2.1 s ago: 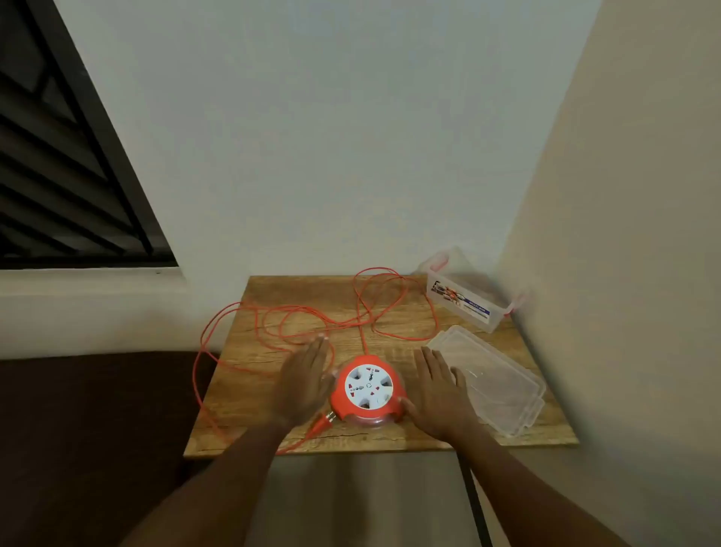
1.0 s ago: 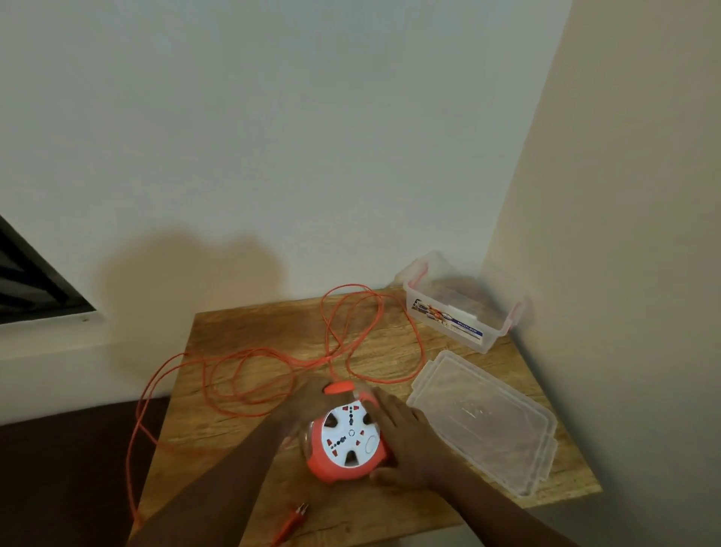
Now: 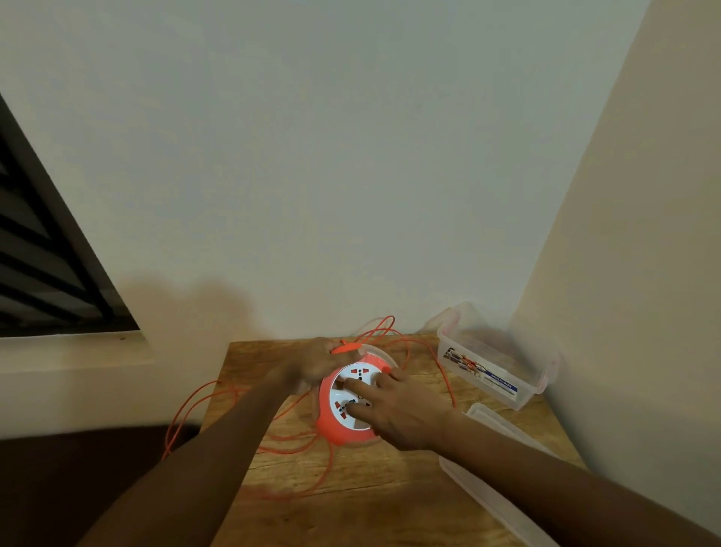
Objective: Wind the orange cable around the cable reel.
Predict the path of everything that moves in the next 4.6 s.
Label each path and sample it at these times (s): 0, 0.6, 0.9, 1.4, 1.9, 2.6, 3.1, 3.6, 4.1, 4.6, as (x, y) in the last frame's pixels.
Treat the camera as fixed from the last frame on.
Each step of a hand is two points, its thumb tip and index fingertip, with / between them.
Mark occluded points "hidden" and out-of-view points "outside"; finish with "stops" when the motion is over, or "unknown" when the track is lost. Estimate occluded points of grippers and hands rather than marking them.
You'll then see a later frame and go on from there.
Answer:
orange and white cable reel: (357, 396) (361, 389) (358, 390) (366, 379) (385, 336) (366, 351) (358, 338) (358, 335) (369, 326) (357, 338)
orange cable with plug: (288, 423) (287, 428) (289, 428) (294, 427) (318, 406) (309, 419) stops
left hand: (363, 351)/(361, 357) (371, 342)/(365, 356) (371, 341)/(363, 358) (369, 331)/(366, 346) (367, 294)/(368, 307) (360, 304)/(363, 312) (351, 291)/(353, 300) (353, 290)/(353, 297) (350, 285)/(356, 301) (349, 290)/(353, 305)
right hand: (387, 433)/(352, 405) (381, 412)/(354, 408) (379, 407)/(348, 401) (388, 396)/(343, 375) (367, 326)/(393, 307) (381, 374)/(359, 367) (370, 347)/(336, 336) (370, 355)/(336, 322) (360, 335)/(376, 300) (391, 350)/(367, 348)

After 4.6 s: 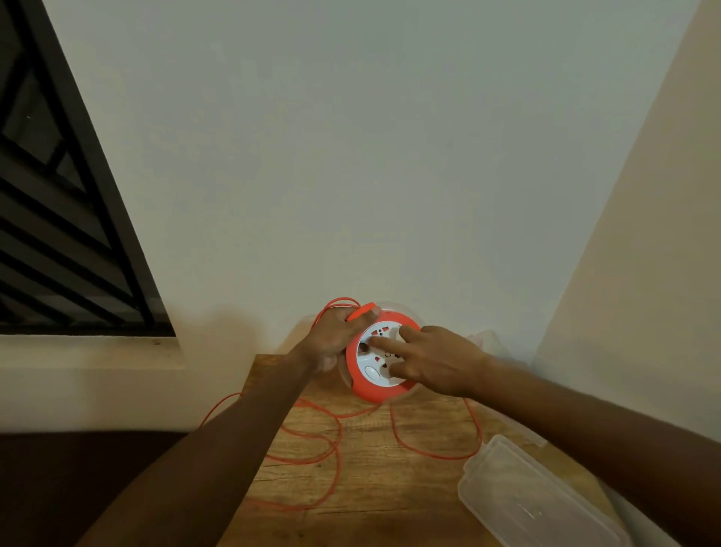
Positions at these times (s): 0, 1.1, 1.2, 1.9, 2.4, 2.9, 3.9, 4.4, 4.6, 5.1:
orange and white cable reel: (382, 355) (393, 325) (391, 329) (379, 341) (380, 308) (380, 336) (366, 337) (375, 320) (363, 336) (358, 351)
left hand: (376, 309)/(378, 324) (373, 285)/(375, 295) (372, 287)/(373, 298) (379, 290)/(379, 299) (365, 264)/(366, 273) (369, 292)/(368, 308) (365, 292)/(368, 303) (356, 277)/(359, 288) (352, 289)/(357, 299) (367, 306)/(365, 317)
right hand: (414, 370)/(391, 367) (377, 314)/(394, 299) (374, 327)/(394, 305) (406, 366)/(371, 358) (373, 325)/(361, 281) (370, 353)/(383, 318) (376, 352)/(348, 327) (364, 339)/(378, 297) (394, 341)/(378, 329) (389, 371)/(365, 371)

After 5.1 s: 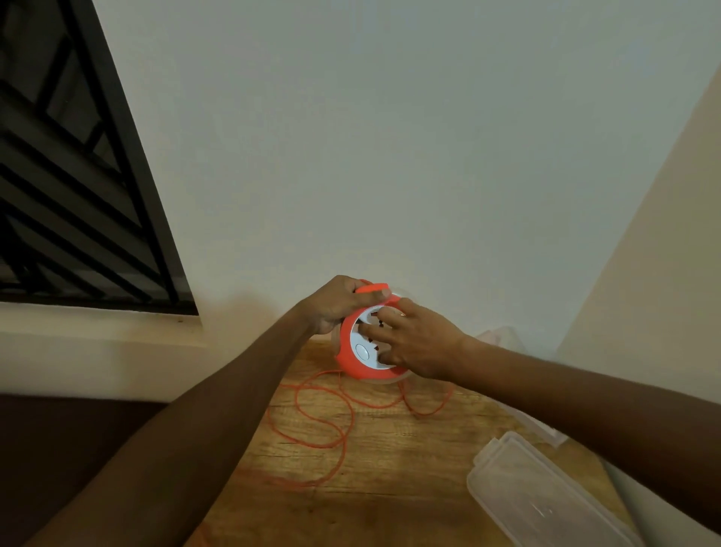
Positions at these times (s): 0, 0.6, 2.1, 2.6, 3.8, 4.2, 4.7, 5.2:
orange and white cable reel: (375, 336) (386, 320) (386, 318) (403, 307) (402, 297) (407, 294) (398, 304) (399, 304)
orange cable with plug: (332, 420) (337, 416) (336, 413) (330, 414) (322, 409) stops
left hand: (386, 292)/(383, 304) (381, 278)/(383, 287) (383, 272)/(388, 283) (386, 263)/(389, 277) (384, 252)/(387, 261) (383, 251)/(388, 259) (384, 257)/(389, 267) (385, 255)/(390, 265)
right hand: (405, 357)/(381, 356) (395, 338)/(374, 308) (401, 332)/(362, 309) (396, 305)/(418, 283) (394, 315)/(400, 273) (398, 302)/(405, 274) (432, 326)/(386, 310) (421, 318)/(378, 297)

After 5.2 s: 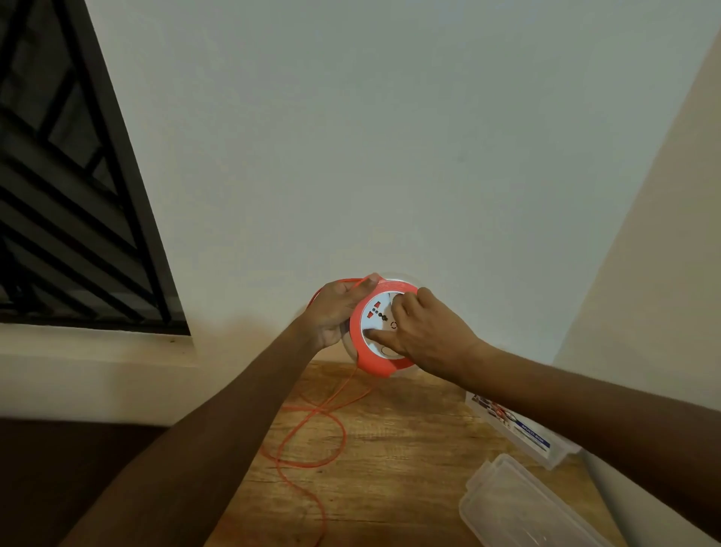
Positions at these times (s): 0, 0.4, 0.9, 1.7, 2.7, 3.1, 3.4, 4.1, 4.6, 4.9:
orange and white cable reel: (386, 326) (397, 307) (389, 320) (394, 305) (375, 293) (379, 287) (390, 289) (392, 302) (387, 296) (387, 278)
orange cable with plug: (308, 433) (308, 435) (307, 433) (310, 438) (301, 430) (300, 427) (311, 443) (304, 419) stops
left hand: (373, 278)/(378, 287) (377, 263)/(380, 282) (376, 274)/(380, 285) (368, 266)/(374, 273) (357, 248)/(363, 255) (364, 241)/(368, 250) (369, 247)/(372, 255) (383, 253)/(388, 264) (378, 251)/(381, 261) (366, 231)/(372, 243)
right hand: (408, 339)/(366, 319) (378, 304)/(405, 279) (423, 349)/(380, 327) (387, 297)/(402, 277) (391, 325)/(355, 300) (385, 312)/(362, 264) (386, 285)/(401, 259) (420, 334)/(383, 314) (409, 315)/(366, 275) (385, 293)/(394, 245)

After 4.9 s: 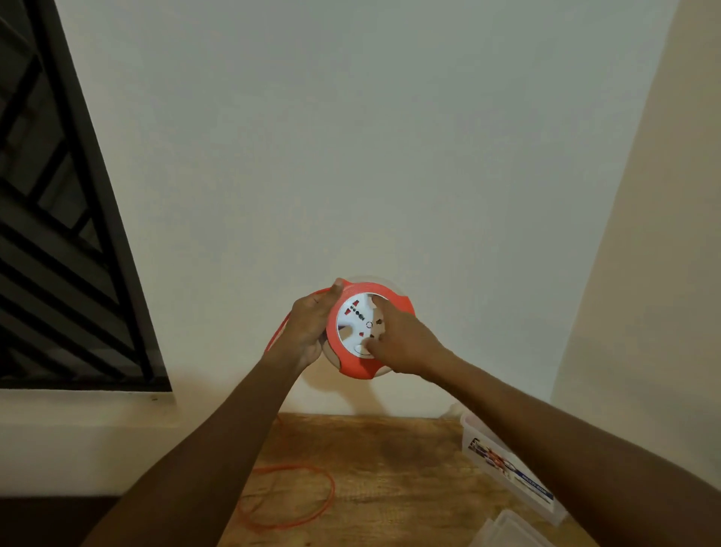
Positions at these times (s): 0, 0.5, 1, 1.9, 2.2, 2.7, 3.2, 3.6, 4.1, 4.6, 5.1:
orange and white cable reel: (367, 327) (361, 345) (365, 352) (363, 341) (364, 325) (374, 324) (366, 341) (371, 346) (379, 337) (370, 330) (364, 350)
orange cable with plug: (287, 492) (282, 483) (282, 481) (279, 490) (280, 494) (294, 483) (291, 488) (293, 487) (302, 483) (306, 480) (295, 485)
left hand: (343, 282)/(351, 292) (346, 295)/(354, 307) (364, 300)/(369, 310) (349, 293)/(358, 304) (357, 280)/(359, 287) (350, 282)/(356, 293) (350, 296)/(355, 306) (358, 301)/(362, 307) (358, 294)/(361, 301) (346, 290)/(352, 298) (353, 305)/(358, 309)
right hand: (365, 343)/(372, 294) (394, 367)/(371, 348) (397, 385)/(352, 368) (388, 363)/(342, 331) (386, 346)/(344, 316) (377, 319)/(386, 293) (389, 385)/(367, 365) (384, 378)/(346, 350) (366, 355)/(364, 308) (374, 350)/(372, 322) (388, 383)/(354, 366)

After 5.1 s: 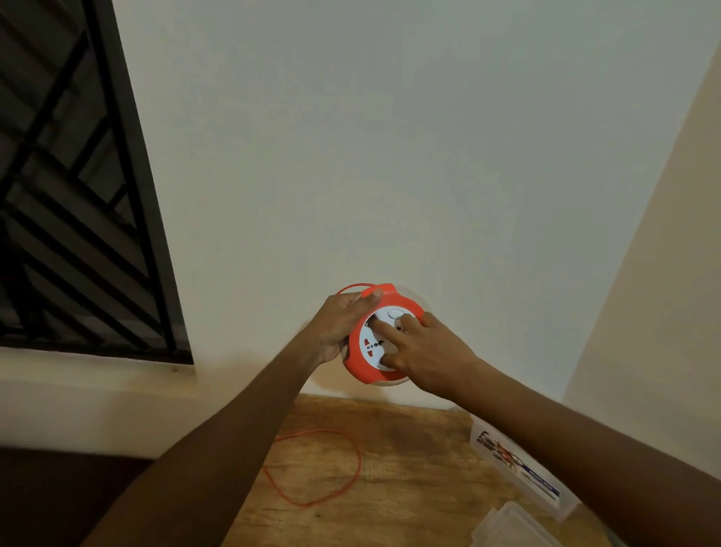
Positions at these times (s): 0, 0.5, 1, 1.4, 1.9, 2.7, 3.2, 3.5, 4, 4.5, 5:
orange and white cable reel: (385, 336) (385, 333) (390, 338) (390, 344) (389, 351) (406, 313) (397, 330) (394, 338) (393, 353) (401, 327) (417, 315)
orange cable with plug: (314, 457) (311, 446) (331, 432) (326, 429) (319, 424) (322, 303) (319, 389) (327, 386) (330, 389) (368, 278) (324, 312)
left hand: (379, 292)/(381, 297) (373, 292)/(375, 301) (371, 297)/(374, 307) (376, 300)/(378, 308) (395, 305)/(395, 313) (373, 273)/(380, 282) (378, 288)/(383, 297) (390, 293)/(392, 305) (395, 304)/(394, 316) (393, 283)/(395, 292) (391, 275)/(396, 283)
right hand: (406, 370)/(375, 351) (399, 357)/(362, 328) (379, 352)/(400, 314) (422, 379)/(391, 366) (417, 369)/(378, 352) (398, 304)/(402, 277) (424, 370)/(394, 352) (427, 371)/(389, 350) (430, 388)/(393, 366) (420, 356)/(381, 323) (399, 306)/(425, 286)

